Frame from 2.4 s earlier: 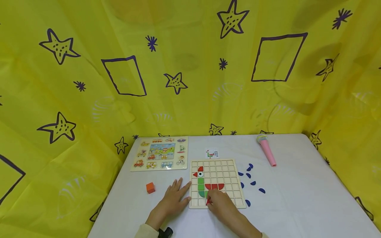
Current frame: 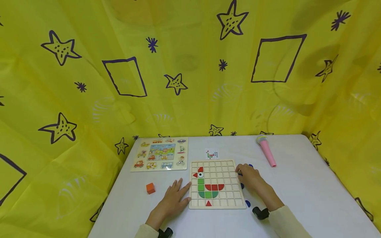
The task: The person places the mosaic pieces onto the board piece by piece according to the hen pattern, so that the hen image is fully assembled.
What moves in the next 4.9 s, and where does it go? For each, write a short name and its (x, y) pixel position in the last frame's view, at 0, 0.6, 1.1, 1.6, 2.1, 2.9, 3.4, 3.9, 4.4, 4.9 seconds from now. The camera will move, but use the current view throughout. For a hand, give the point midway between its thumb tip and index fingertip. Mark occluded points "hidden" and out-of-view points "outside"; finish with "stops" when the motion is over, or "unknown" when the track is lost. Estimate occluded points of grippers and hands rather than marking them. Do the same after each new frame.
blue semicircle mosaic piece: (240, 174) (240, 173) (243, 172) (244, 173) (239, 172) (222, 178) stops
right hand: (240, 176) (243, 175) (247, 174) (246, 176) (240, 175) (224, 181) (223, 181) stops

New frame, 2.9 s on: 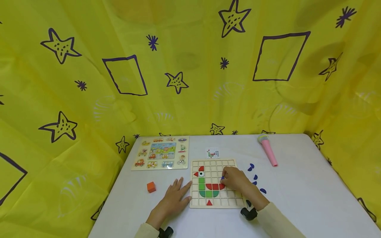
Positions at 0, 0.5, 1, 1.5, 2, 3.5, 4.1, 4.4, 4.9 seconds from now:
right hand: (225, 181) (224, 180) (223, 181) (222, 181) (221, 180) (236, 170) (256, 168) (258, 167) (260, 169)

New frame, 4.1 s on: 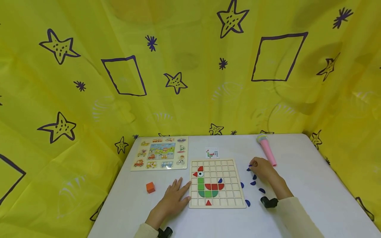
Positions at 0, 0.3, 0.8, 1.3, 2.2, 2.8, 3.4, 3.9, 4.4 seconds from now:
blue semicircle mosaic piece: (251, 165) (252, 165) (256, 167) (257, 168) (230, 171) (226, 173) stops
right hand: (255, 168) (257, 167) (259, 169) (260, 171) (232, 174) (229, 175) (230, 174) (242, 165) (251, 169)

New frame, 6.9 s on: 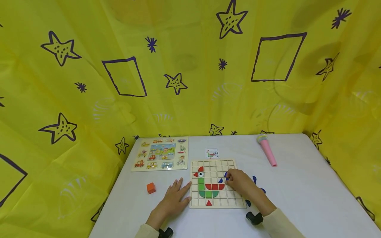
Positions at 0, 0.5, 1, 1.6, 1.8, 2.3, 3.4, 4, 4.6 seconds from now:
right hand: (229, 182) (229, 181) (231, 182) (235, 178) (244, 175) (257, 181) (259, 176) (259, 177) (254, 179)

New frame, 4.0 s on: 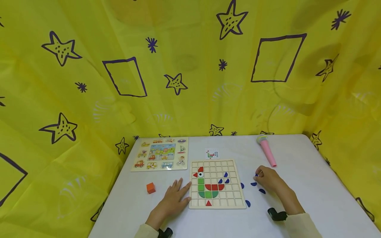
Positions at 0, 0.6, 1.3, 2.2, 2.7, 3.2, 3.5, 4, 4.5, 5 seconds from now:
blue semicircle mosaic piece: (257, 175) (252, 176) (230, 185) (228, 187) stops
right hand: (259, 177) (254, 179) (233, 188) (231, 187) (231, 188) (231, 188) (236, 184) (255, 184) (258, 183) (259, 182)

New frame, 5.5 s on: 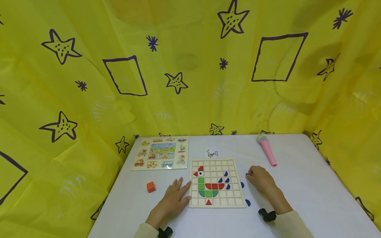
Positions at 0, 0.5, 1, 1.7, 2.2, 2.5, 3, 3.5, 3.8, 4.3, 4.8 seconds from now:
blue semicircle mosaic piece: (248, 175) (234, 172) stops
blue semicircle mosaic piece: (262, 190) (262, 190) (262, 190) (262, 190) (262, 190) (262, 190) (262, 188) (260, 183) (259, 182) (258, 181) (255, 181)
right hand: (251, 178) (237, 176) (235, 176) (237, 176) (246, 176) (257, 181) (265, 190) (264, 185) (263, 185) (261, 185) (258, 184)

